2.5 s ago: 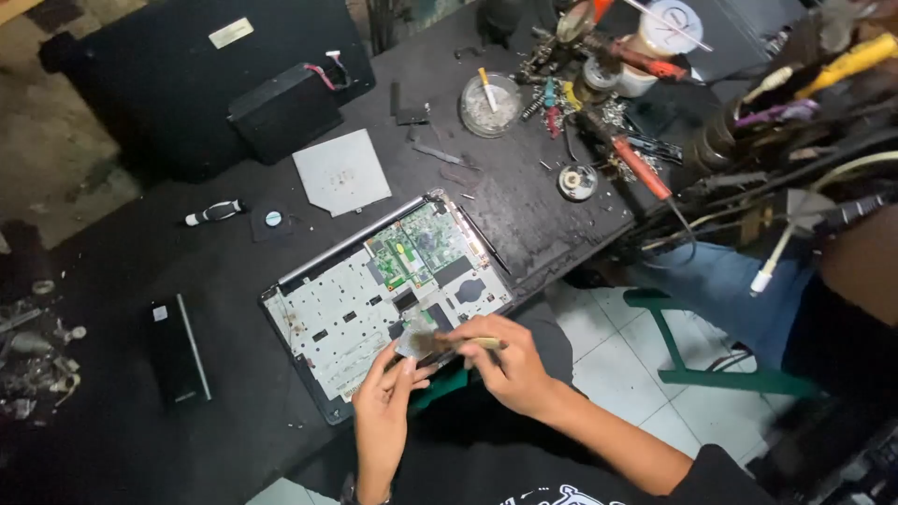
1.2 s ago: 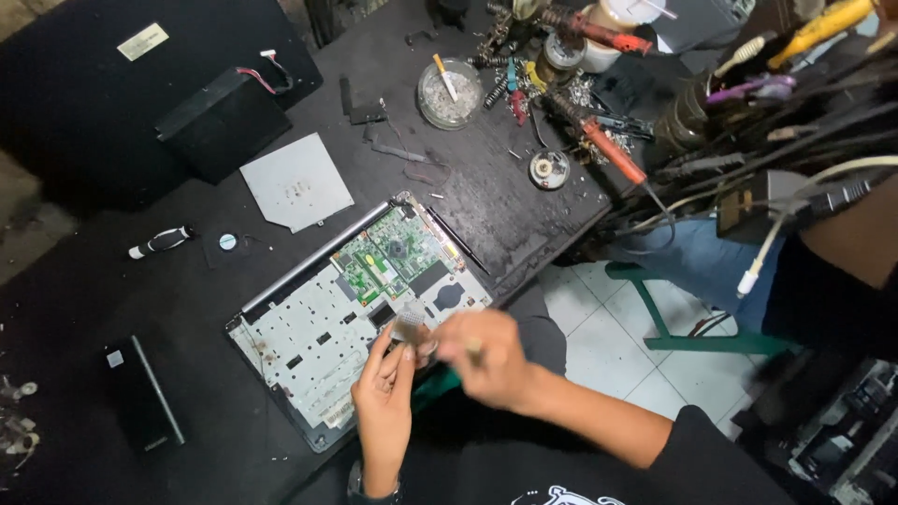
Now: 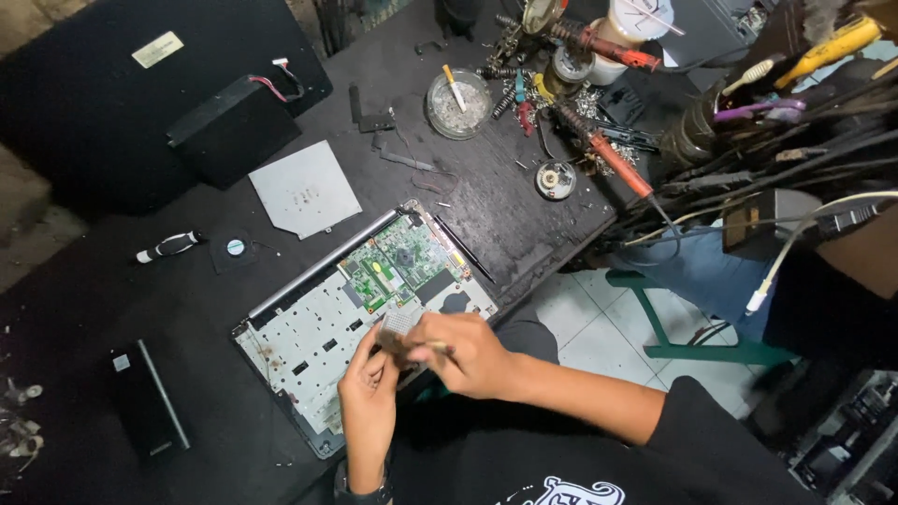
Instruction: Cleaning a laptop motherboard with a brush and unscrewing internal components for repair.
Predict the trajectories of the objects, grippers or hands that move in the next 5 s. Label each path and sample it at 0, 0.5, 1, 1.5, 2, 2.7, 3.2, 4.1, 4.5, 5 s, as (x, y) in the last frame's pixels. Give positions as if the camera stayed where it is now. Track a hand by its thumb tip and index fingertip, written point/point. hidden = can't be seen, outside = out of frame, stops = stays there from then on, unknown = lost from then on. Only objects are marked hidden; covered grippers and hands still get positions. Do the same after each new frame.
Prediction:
wooden-handled paintbrush: (415, 346) (436, 269) (436, 269) (436, 269) (436, 269) (436, 269) (436, 269) (436, 269) (441, 278) (425, 308)
small square metal heatsink plate: (397, 324) (388, 333) (389, 335) (388, 338) (388, 339) (389, 340) (390, 341) (373, 337) (379, 332) (384, 323)
left hand: (397, 355)/(378, 323) (386, 349)/(376, 326) (386, 352)/(385, 329) (385, 354)/(384, 332) (386, 356)/(382, 332) (387, 356)/(385, 334) (388, 357)/(383, 335) (371, 359)/(357, 325) (381, 354)/(365, 322) (387, 338)/(373, 312)
right hand: (416, 350)/(415, 353) (468, 195)/(500, 152) (586, 88)/(599, 64) (589, 85)/(596, 56) (589, 87)/(598, 53) (590, 89)/(597, 51) (590, 89)/(596, 49) (479, 197)/(470, 185) (463, 269)/(466, 247) (442, 304)/(428, 297)

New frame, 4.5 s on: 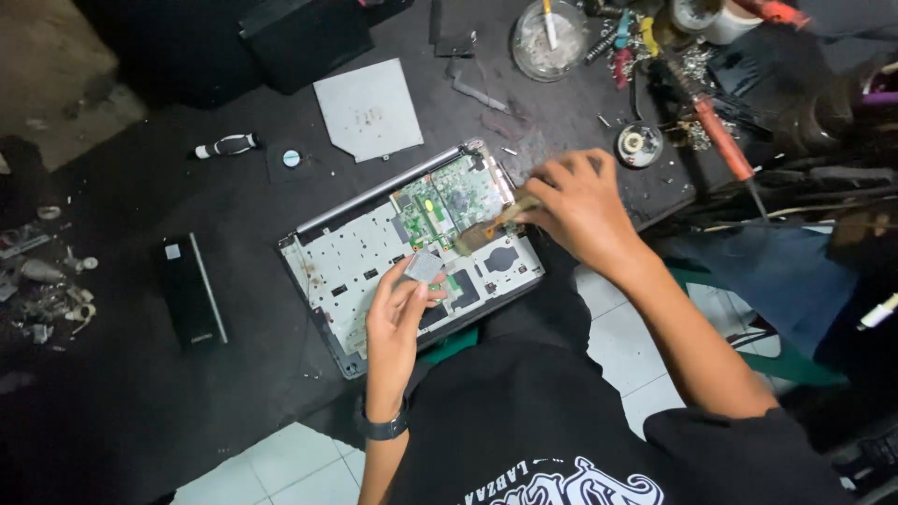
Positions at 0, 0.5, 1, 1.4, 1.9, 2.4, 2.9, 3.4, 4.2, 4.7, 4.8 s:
wooden-handled paintbrush: (495, 224) (477, 251) (485, 232) (503, 224) (510, 237) (486, 243) (484, 247) (475, 256) (570, 168) (577, 164) (577, 164)
small square metal heatsink plate: (424, 267) (430, 259) (431, 261) (438, 262) (433, 254) (437, 263) (440, 270) (440, 268) (383, 318) (388, 330) (391, 328)
left hand: (423, 289)/(411, 255) (431, 275)/(420, 246) (433, 281)/(421, 247) (429, 265)/(431, 247) (423, 261)/(423, 268) (451, 275)/(435, 261) (450, 282)/(445, 267) (440, 278)/(424, 259) (358, 287)/(373, 313) (391, 303)/(383, 282) (390, 297)/(388, 276)
right hand: (520, 220)/(529, 196) (496, 251)/(482, 241) (517, 225)/(498, 221) (537, 224)/(514, 217) (536, 239)/(513, 235) (506, 242)/(484, 240) (494, 245)/(478, 242) (477, 256)/(473, 264) (554, 214)/(560, 192) (557, 199)/(563, 191) (533, 211)/(539, 205)

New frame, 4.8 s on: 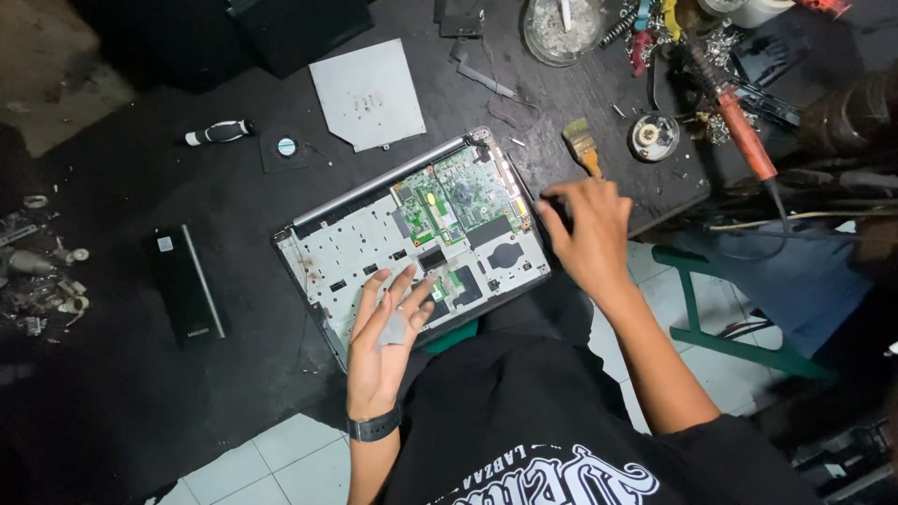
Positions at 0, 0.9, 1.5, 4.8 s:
small square metal heatsink plate: (391, 328) (422, 301) (419, 317) (383, 276)
thin black screwdriver: (529, 196) (545, 208) (541, 206) (541, 224)
left hand: (390, 297)/(388, 274) (350, 262)/(410, 237) (413, 301)/(415, 267) unknown
right hand: (541, 207)/(547, 200) (547, 216)/(543, 190) (533, 222)/(576, 161) (526, 235)/(518, 231)

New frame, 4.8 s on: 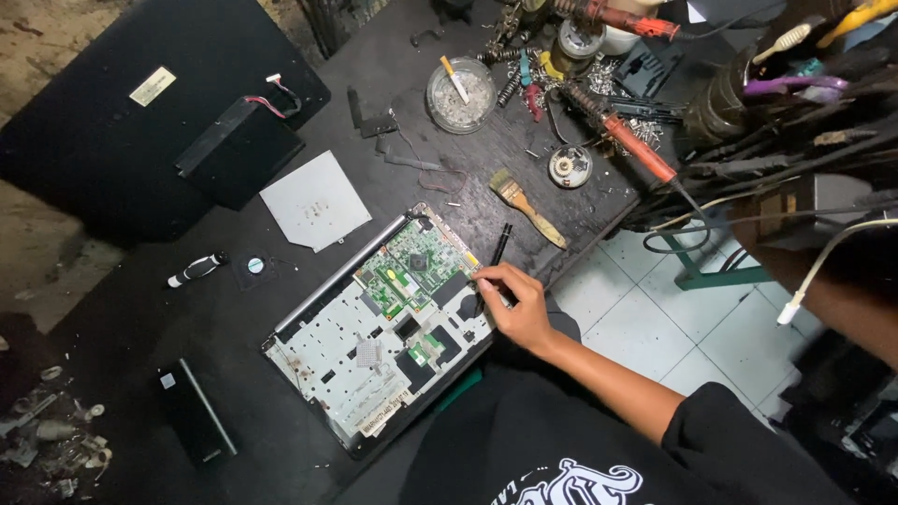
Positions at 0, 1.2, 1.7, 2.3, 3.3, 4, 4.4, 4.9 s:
thin black screwdriver: (492, 267) (494, 263) (493, 262) (492, 234) (428, 182) (420, 196) stops
right hand: (481, 280)/(473, 278) (480, 279)/(473, 277) (480, 279)/(471, 278) (473, 253)/(508, 221) (425, 195)/(435, 157) (428, 202)/(421, 178) stops

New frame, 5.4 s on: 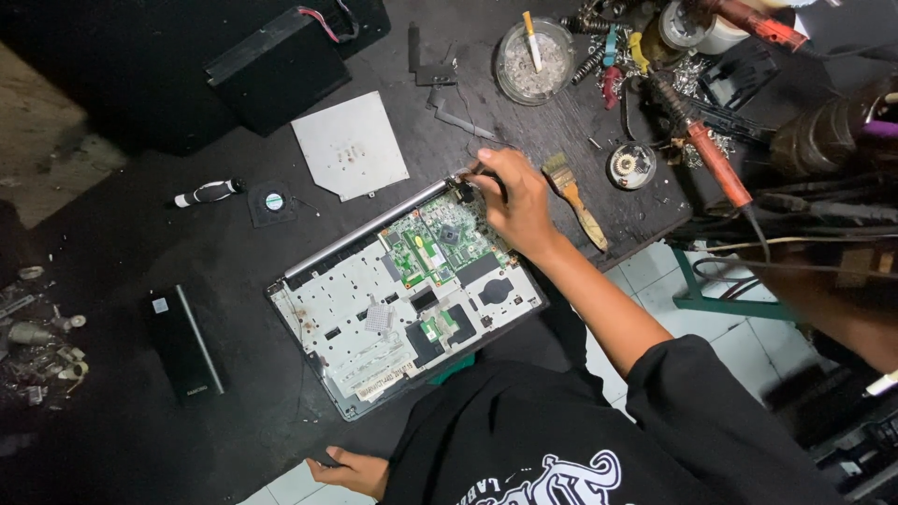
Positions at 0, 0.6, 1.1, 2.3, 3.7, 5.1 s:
thin black screwdriver: (476, 168) (482, 162) (488, 156) (482, 158) (486, 161) (544, 258)
left hand: (326, 452)/(306, 463) (325, 452)/(306, 462) (325, 452)/(305, 462) (324, 448)/(305, 457) (309, 460)/(343, 447) (431, 254)/(438, 261)
right hand: (477, 175)/(483, 153) (474, 177)/(488, 141) (484, 170)/(500, 134) (466, 170)/(489, 134) (483, 177)/(497, 141) (524, 276)/(599, 217)

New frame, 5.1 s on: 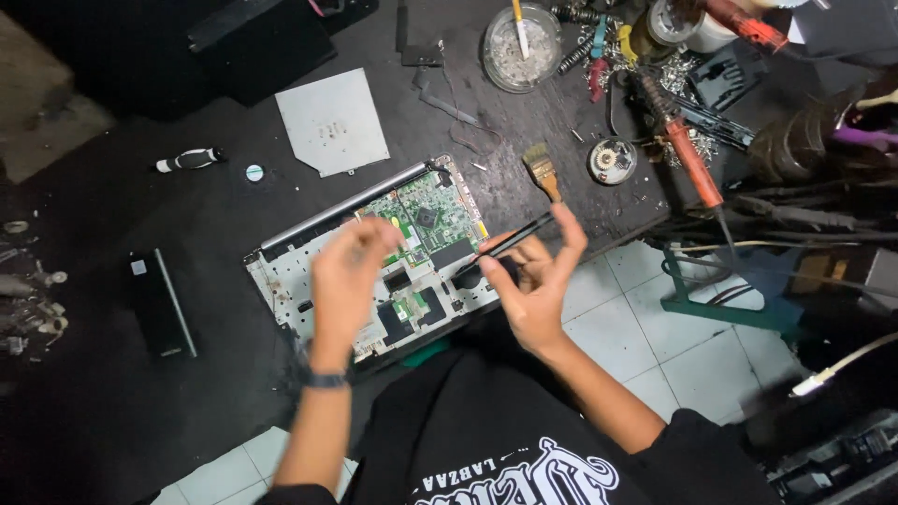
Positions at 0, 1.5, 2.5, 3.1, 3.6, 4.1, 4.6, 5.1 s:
thin black screwdriver: (505, 244) (485, 235) (368, 188) (369, 184) (363, 200) (357, 216) stops
left hand: (391, 232)/(398, 239) (407, 273)/(399, 234) (422, 285)/(401, 252) (423, 285)/(402, 248) (425, 286)/(403, 258) (425, 289)/(398, 242) (422, 284)/(401, 260) (421, 284)/(400, 252)
right hand: (485, 261)/(560, 207) (469, 248)/(520, 201) (366, 200)/(368, 158) (365, 197)/(375, 155) (350, 230)/(345, 203) (357, 224)/(331, 219) (365, 213)/(346, 185) (366, 214)/(342, 193)

